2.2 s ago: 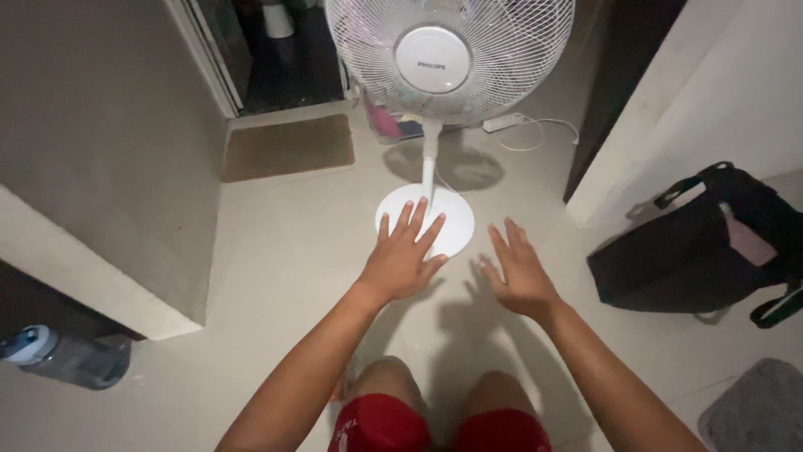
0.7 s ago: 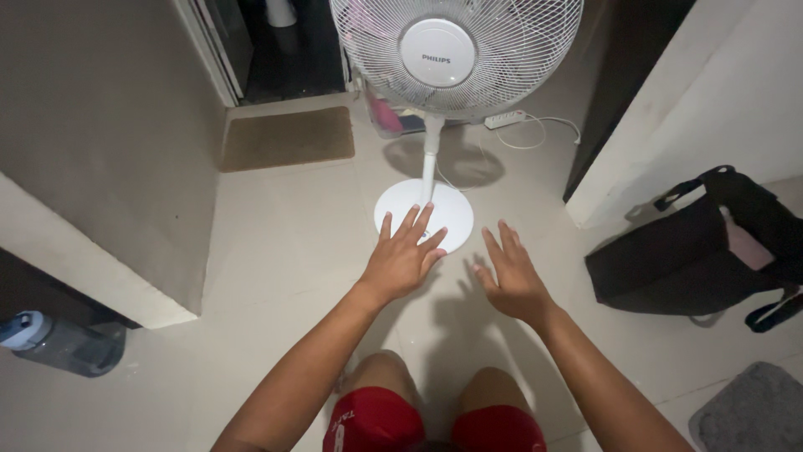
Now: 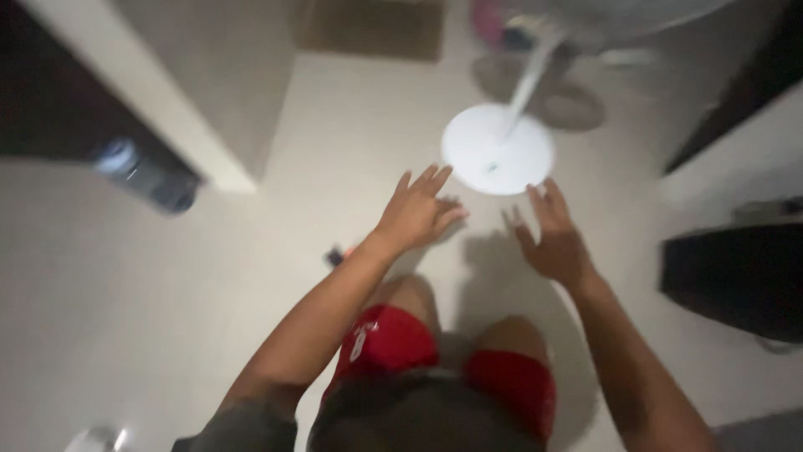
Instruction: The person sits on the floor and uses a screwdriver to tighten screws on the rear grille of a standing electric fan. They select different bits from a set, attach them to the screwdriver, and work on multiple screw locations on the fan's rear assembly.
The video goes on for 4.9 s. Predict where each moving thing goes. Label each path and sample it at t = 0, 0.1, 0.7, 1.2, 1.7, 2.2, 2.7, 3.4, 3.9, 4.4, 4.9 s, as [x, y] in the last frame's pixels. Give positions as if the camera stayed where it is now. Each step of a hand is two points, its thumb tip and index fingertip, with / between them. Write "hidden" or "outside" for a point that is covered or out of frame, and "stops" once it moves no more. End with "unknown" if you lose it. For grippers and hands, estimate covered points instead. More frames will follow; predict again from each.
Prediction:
black and grey stubby screwdriver handle: hidden hidden [374, 266] [376, 272] [368, 271] [374, 274] [386, 233] [437, 209] [437, 214] [414, 204] [410, 201]
black holder of screwdriver bits: [334, 256] [334, 256] [334, 256] [334, 253] [335, 236] [315, 200] [302, 195] [370, 209] [367, 221] [348, 231] [368, 205]
long dark screwdriver bit: hidden hidden hidden hidden hidden [337, 203] [326, 183] [387, 163] [391, 165] hidden hidden
left hand: [465, 217]/[455, 208] [420, 227]/[414, 216] [336, 296]/[335, 285] [359, 274]/[342, 268] [356, 258]/[347, 252] [343, 217]/[341, 209] [333, 203]/[330, 189] [387, 200]/[386, 166] [388, 211]/[392, 185] [384, 212]/[384, 182] [374, 218]/[377, 202]
right hand: [518, 222]/[532, 188] [479, 231]/[484, 201] [379, 276]/[377, 265] [374, 273]/[373, 265] [362, 276]/[368, 264] [368, 279]/[373, 271] [388, 219]/[385, 222] [406, 206]/[401, 194] [407, 210]/[403, 199] [377, 207]/[382, 182] [383, 206]/[389, 210]

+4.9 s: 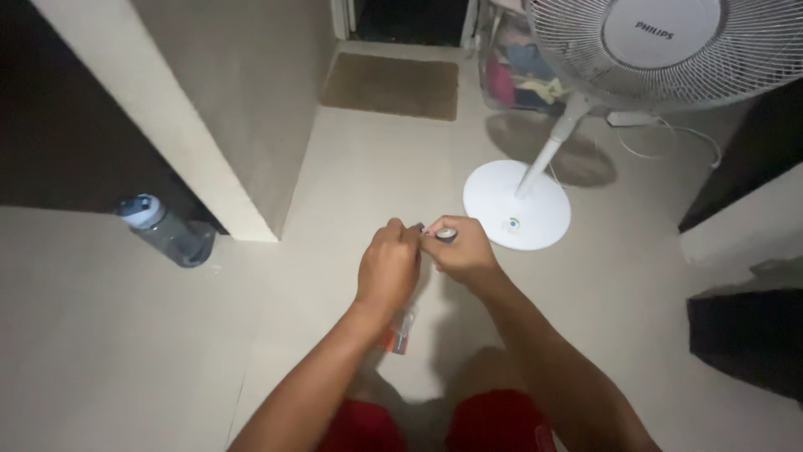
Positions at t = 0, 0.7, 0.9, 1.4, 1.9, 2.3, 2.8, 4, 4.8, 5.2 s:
black and grey stubby screwdriver handle: [445, 235] [455, 245] [449, 248] [449, 253] [513, 232] [566, 244] [585, 259] [616, 318] [606, 188] [624, 157]
black holder of screwdriver bits: [415, 232] [374, 317] [380, 324] [366, 341] stops
long dark screwdriver bit: hidden [436, 236] [429, 242] [439, 235] [453, 225] [514, 219] [521, 231] hidden hidden hidden
left hand: [412, 249]/[415, 233] [386, 315]/[384, 311] [384, 315]/[382, 315] [423, 264]/[428, 266] [457, 229]/[465, 219] [522, 224]/[526, 218] [536, 236]/[539, 231] [573, 286]/[574, 286] [546, 164]/[548, 159] [575, 141]/[579, 132]
right hand: [420, 237]/[425, 243] [452, 223]/[452, 226] [439, 227]/[439, 231] [433, 246]/[432, 249] [514, 236]/[514, 217] [542, 250]/[535, 228] [559, 256]/[559, 245] [585, 316]/[595, 295] [612, 184]/[609, 183] [617, 154]/[615, 151]

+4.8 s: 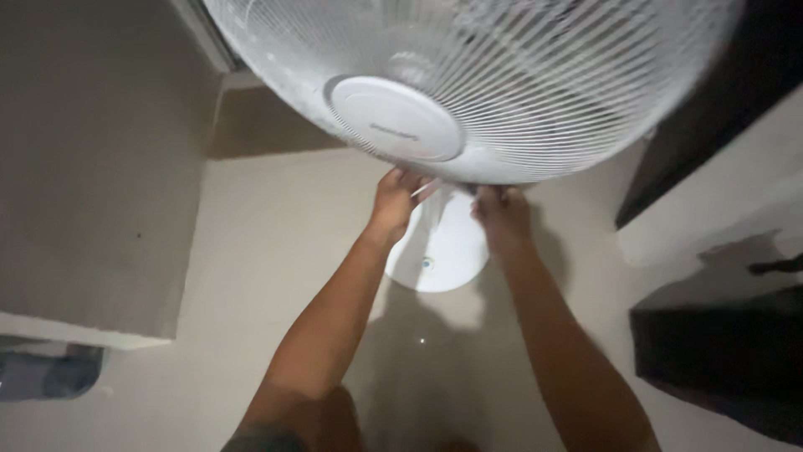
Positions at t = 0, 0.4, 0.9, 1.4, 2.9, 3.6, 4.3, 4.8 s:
black and grey stubby screwdriver handle: [483, 190] [497, 148] [513, 147] [513, 135] [527, 128] [528, 106] [548, 99] [564, 89]
left hand: [418, 173]/[422, 165] [449, 137]/[452, 125] [463, 141]/[470, 126] [457, 128]/[462, 111] [464, 125]/[471, 104] [477, 104]/[490, 86] [505, 95]/[519, 83] [515, 93]/[520, 70]
right hand: [486, 184]/[487, 182] [489, 146]/[487, 143] [503, 137]/[506, 130] [504, 129]/[505, 125] [519, 127]/[513, 113] [526, 103]/[529, 106] [554, 96]/[562, 85] [574, 98]/[570, 105]

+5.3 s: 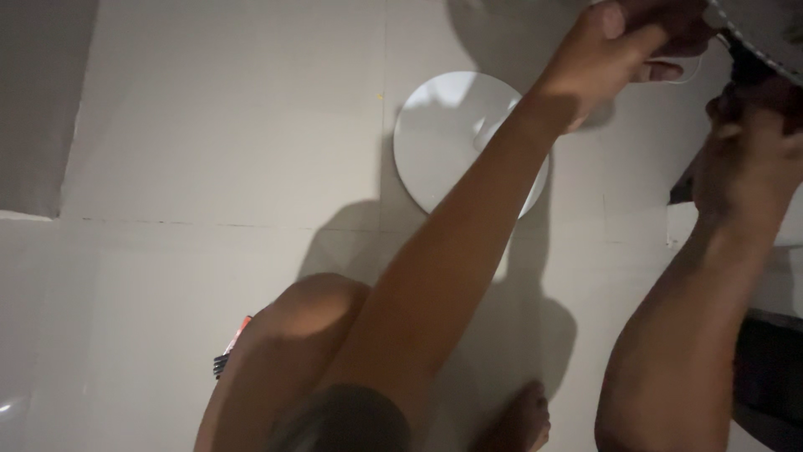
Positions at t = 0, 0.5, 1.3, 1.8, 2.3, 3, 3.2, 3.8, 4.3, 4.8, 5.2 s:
black and grey stubby screwdriver handle: [753, 69] [750, 68] [753, 76] [746, 83] [759, 86] outside outside outside outside outside outside
long dark screwdriver bit: hidden hidden hidden hidden hidden [759, 69] [748, 68] [768, 42] [787, 43] outside outside
left hand: [663, 27]/[681, 7] [667, 39]/[687, 1] [670, 47]/[694, 11] [663, 52]/[677, 28] [683, 46]/[705, 34] [758, 45]/[747, 52] [731, 31]/[713, 53] [751, 4]/[719, 39] [737, 2]/[720, 30] outside/[732, 31] [747, 2]/[733, 38]
right hand: [743, 100]/[740, 109] [755, 91]/[747, 96] [738, 106]/[734, 94] [739, 92]/[735, 105] [719, 113]/[737, 102] [791, 118]/outside [787, 109]/outside outside [802, 100]/outside outside outside

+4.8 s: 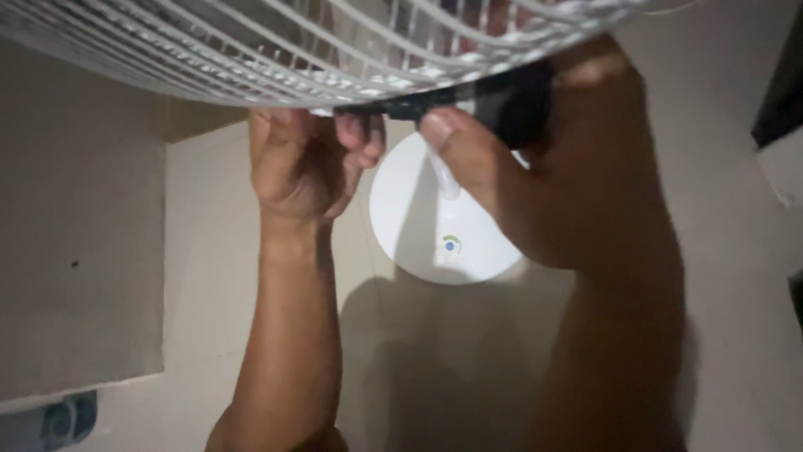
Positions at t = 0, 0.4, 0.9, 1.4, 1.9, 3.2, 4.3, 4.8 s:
black and grey stubby screwdriver handle: [492, 103] [506, 123] [475, 144] [480, 129] [473, 131] [473, 104] [354, 284] [328, 277]
long dark screwdriver bit: [360, 109] [360, 118] [359, 131] [365, 112] [353, 111] [356, 100] [278, 339] [252, 324]
left hand: [272, 108]/[332, 111] [262, 122]/[319, 129] [247, 140]/[307, 142] [237, 126]/[302, 144] [247, 115]/[307, 117] [288, 112]/[338, 119] [228, 386]/[224, 395] [213, 354]/[203, 350]
right hand: [452, 131]/[478, 95] [452, 161]/[498, 82] [418, 172]/[450, 72] [422, 160]/[454, 69] [412, 163]/[440, 68] [450, 149]/[492, 45] [340, 294]/[331, 297] [326, 270]/[304, 271]

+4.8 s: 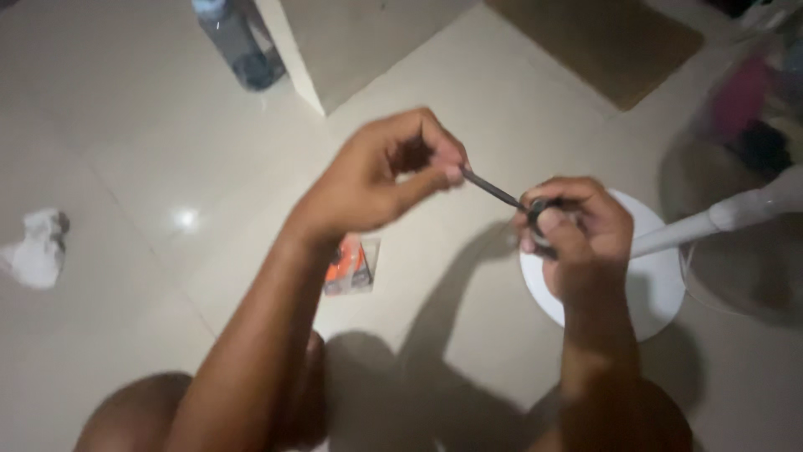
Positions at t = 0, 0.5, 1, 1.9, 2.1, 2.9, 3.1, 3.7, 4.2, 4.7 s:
black and grey stubby screwdriver handle: [546, 222] [484, 218] [456, 227] [458, 230] [461, 230] [460, 224] [461, 223] [454, 225] [394, 246] [415, 224]
black holder of screwdriver bits: [338, 254] [338, 254] [338, 254] [344, 230] [348, 232] [347, 237] hidden hidden hidden hidden
clear plastic package with orange card: [351, 265] [351, 265] [351, 265] [351, 265] [351, 265] [351, 265] [372, 245] [383, 241] [376, 229] [373, 210]
long dark screwdriver bit: [492, 190] [313, 282] hidden hidden hidden hidden hidden hidden hidden [331, 276]
metal screwdriver bit: hidden hidden hidden hidden hidden [364, 247] [362, 247] [367, 250] [370, 252] [382, 201]
left hand: [452, 173]/[448, 163] [304, 287]/[307, 287] [340, 251]/[339, 258] [356, 234]/[343, 235] [363, 242]/[347, 234] [352, 242]/[350, 239] [356, 247]/[355, 239] [360, 262]/[360, 265] [374, 264]/[369, 255] [381, 200]/[384, 200]
right hand: [549, 216]/[540, 200] [486, 212]/[474, 205] [450, 221]/[441, 217] [455, 222]/[446, 219] [456, 221]/[448, 217] [454, 217]/[448, 212] [455, 218]/[449, 213] [447, 222]/[441, 218] [387, 255]/[388, 245] [401, 226]/[406, 212]

